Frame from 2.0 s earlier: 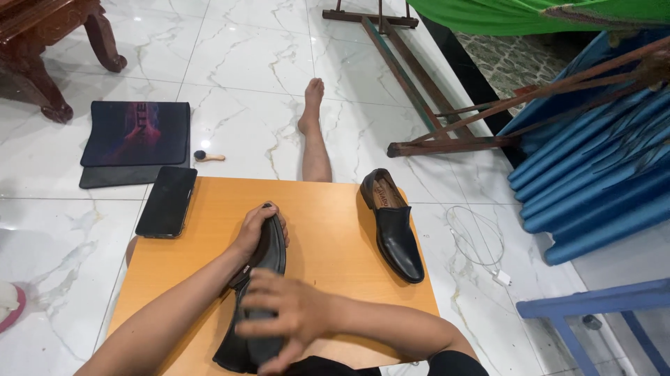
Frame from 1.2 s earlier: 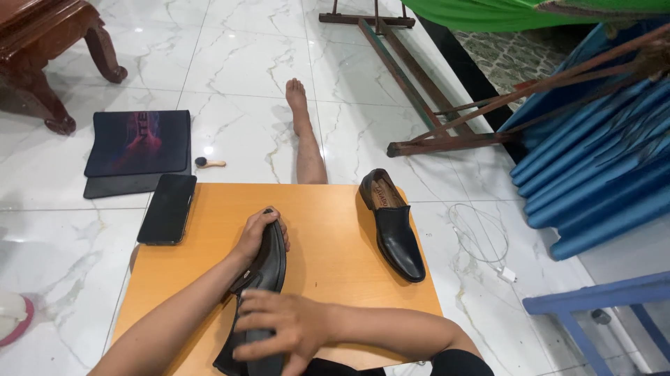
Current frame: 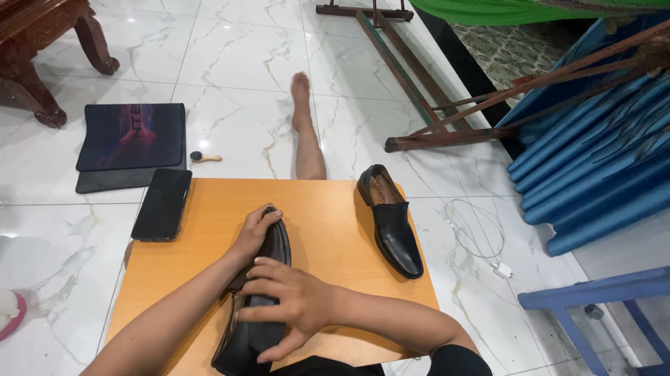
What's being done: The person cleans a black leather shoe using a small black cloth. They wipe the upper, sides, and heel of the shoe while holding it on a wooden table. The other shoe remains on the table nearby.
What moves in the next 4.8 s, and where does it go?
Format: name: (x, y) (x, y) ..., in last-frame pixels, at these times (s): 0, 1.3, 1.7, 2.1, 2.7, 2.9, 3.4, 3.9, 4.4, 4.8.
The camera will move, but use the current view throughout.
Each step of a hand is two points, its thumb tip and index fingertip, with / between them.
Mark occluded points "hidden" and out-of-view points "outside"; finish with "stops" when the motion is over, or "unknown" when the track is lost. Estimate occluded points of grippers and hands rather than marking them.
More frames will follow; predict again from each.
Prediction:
black leather loafer: (255, 298) (274, 295) (277, 296) (281, 292) (290, 294) (291, 296) (295, 302) (298, 305) (283, 275) (282, 275)
small black polishing pad: (265, 327) (279, 267) (282, 264) (285, 244) (292, 241) (284, 253) (287, 263) (292, 259) (279, 322) (278, 326)
left hand: (277, 212)/(276, 223) (289, 215)/(285, 228) (281, 212)/(281, 229) (270, 209)/(284, 225) (268, 221)/(294, 206) (270, 226)/(296, 220) (271, 227)/(292, 227) (281, 231)/(300, 234) (274, 217)/(285, 191) (278, 219)/(288, 192)
right hand: (259, 354)/(243, 310) (265, 292)/(262, 251) (268, 284)/(267, 245) (272, 262)/(276, 225) (275, 259)/(282, 222) (266, 270)/(269, 235) (273, 281)/(269, 242) (280, 281)/(270, 237) (272, 349)/(259, 308) (274, 353)/(256, 316)

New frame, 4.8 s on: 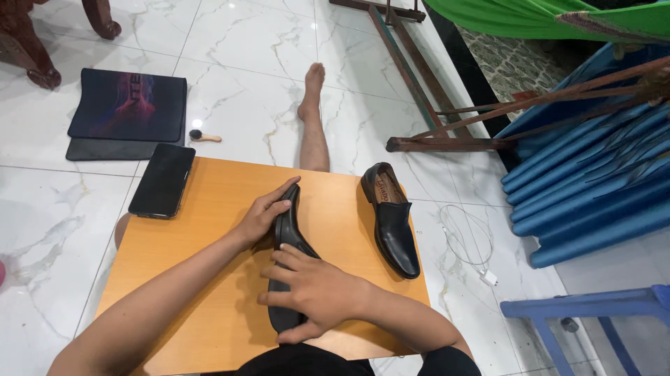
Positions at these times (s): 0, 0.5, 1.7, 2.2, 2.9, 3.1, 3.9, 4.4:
small black polishing pad: (285, 311) (284, 315) (297, 279) (294, 284) (294, 257) (297, 230) (303, 220) (299, 220)
left hand: (287, 205)/(298, 179) (287, 206)/(298, 180) (288, 204)/(300, 178) (286, 205)/(299, 179) (288, 203)/(298, 177) (287, 201)/(299, 177) (280, 198)/(295, 178) (274, 197)/(293, 178)
right hand: (281, 338)/(263, 300) (281, 344)/(263, 303) (292, 305)/(280, 265) (287, 312)/(276, 266) (285, 287)/(277, 240) (279, 255)/(292, 209) (294, 231)/(316, 227) (295, 219)/(317, 227)

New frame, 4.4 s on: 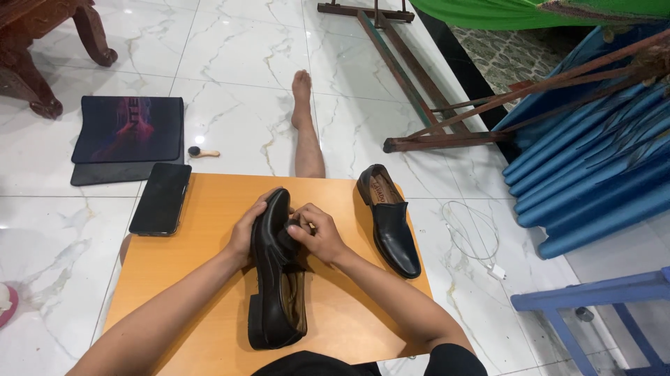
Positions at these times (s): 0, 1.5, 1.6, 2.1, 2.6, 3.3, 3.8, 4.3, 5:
small black polishing pad: (293, 230) (294, 237) (295, 237) (300, 223) (302, 222) (304, 215) (302, 218) (306, 218) (307, 216)
left hand: (267, 209)/(284, 189) (263, 206)/(279, 190) (263, 206)/(280, 191) (269, 204)/(289, 194) (273, 205)/(292, 197) (278, 219)/(290, 201) (281, 218)/(294, 202) (280, 225)/(292, 204) (282, 228)/(296, 203)
right hand: (289, 229)/(311, 235) (291, 237)/(313, 238) (293, 239)/(312, 238) (288, 235)/(313, 226) (290, 232)/(305, 222) (295, 222)/(318, 223) (299, 220)/(317, 225) (305, 220)/(320, 226) (310, 223)/(322, 226)

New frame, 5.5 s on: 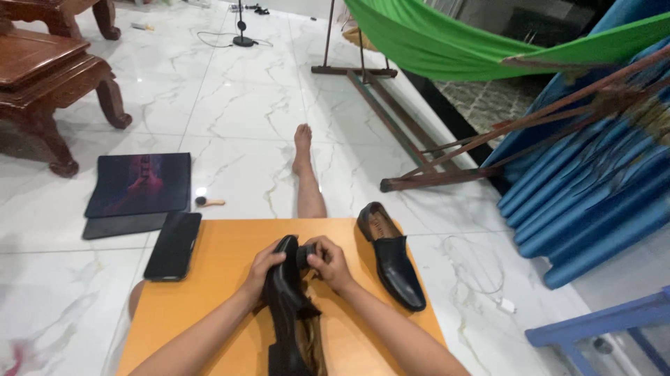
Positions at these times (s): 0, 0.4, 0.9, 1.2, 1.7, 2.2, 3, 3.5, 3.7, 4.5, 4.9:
black leather loafer: (290, 308) (294, 309) (290, 309) (291, 309) (292, 308) (291, 317) (286, 323) (288, 325) (288, 326) (285, 334) (287, 328)
small black polishing pad: (306, 254) (304, 254) (305, 259) (307, 261) (313, 251) (309, 260) (304, 253) (298, 259) (300, 256) (294, 263) (288, 270)
left hand: (285, 257)/(295, 241) (283, 252)/(297, 244) (285, 245)/(288, 262) (284, 244)/(291, 260) (284, 249)/(300, 251) (283, 246)/(295, 256) (278, 250)/(292, 245) (275, 252)/(287, 247) (279, 253)/(290, 250) (280, 256)/(294, 258) (282, 254)/(294, 264)
right hand: (309, 259)/(320, 261) (302, 263)/(320, 261) (299, 269)/(315, 265) (302, 273)/(317, 266) (308, 256)/(311, 246) (301, 277)/(319, 268) (296, 262)/(315, 260) (286, 281)/(296, 242) (285, 273)/(295, 242) (284, 283)/(283, 248) (280, 293)/(276, 254)

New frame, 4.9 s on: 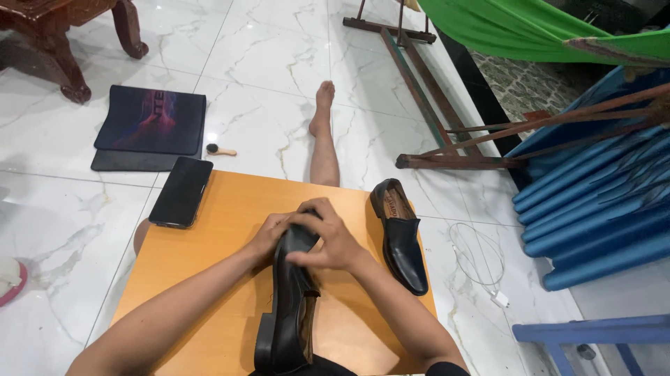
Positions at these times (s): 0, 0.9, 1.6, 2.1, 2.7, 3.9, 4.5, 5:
black leather loafer: (289, 292) (297, 297) (299, 297) (293, 290) (300, 296) (302, 295) (307, 295) (304, 301)
small black polishing pad: (299, 238) (301, 285) (298, 299) (298, 332) (305, 306) (310, 316) (308, 287) (316, 283)
left hand: (292, 218)/(303, 229) (300, 221)/(310, 211) (300, 223)/(309, 212) (299, 222)/(307, 210) (301, 223)/(310, 211) (301, 224)/(311, 209) (299, 224)/(310, 208) (303, 238)/(313, 214)
right hand: (288, 260)/(289, 220) (298, 320)/(284, 269) (299, 330)/(284, 282) (310, 365)/(275, 314) (304, 333)/(293, 282) (321, 348)/(292, 297) (301, 313)/(297, 263) (311, 323)/(305, 263)

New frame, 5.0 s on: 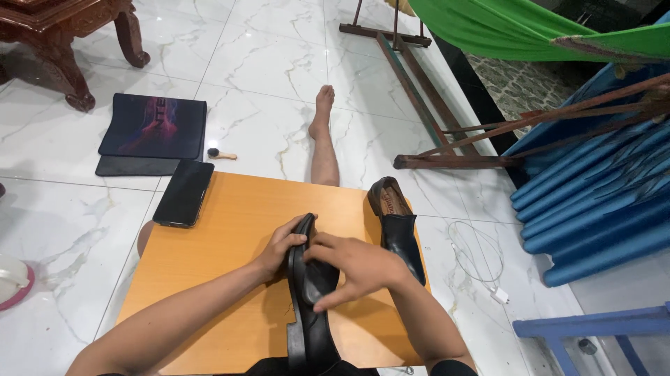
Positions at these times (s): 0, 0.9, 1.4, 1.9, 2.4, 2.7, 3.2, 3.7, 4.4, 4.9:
black leather loafer: (308, 298) (301, 296) (301, 297) (299, 293) (297, 297) (294, 298) (295, 297) (295, 300) (290, 277) (288, 282)
small black polishing pad: (319, 277) (317, 270) (315, 262) (316, 231) (310, 254) (308, 253) (313, 230) (306, 251) (297, 237) (302, 243)
left hand: (307, 236)/(316, 213) (300, 238)/(319, 217) (300, 236)/(319, 221) (298, 222)/(312, 227) (303, 213)/(318, 229) (304, 213)/(315, 231) (299, 223)/(315, 233) (296, 222)/(312, 217) (278, 204)/(283, 202) (285, 208)/(289, 206)
right hand: (315, 314)/(309, 258) (314, 303)/(303, 262) (311, 297)/(305, 244) (304, 255)/(325, 229) (306, 278)/(323, 247) (300, 278)/(321, 250) (302, 249)/(327, 225) (298, 275)/(295, 235) (300, 235)/(302, 223) (295, 263)/(316, 250)

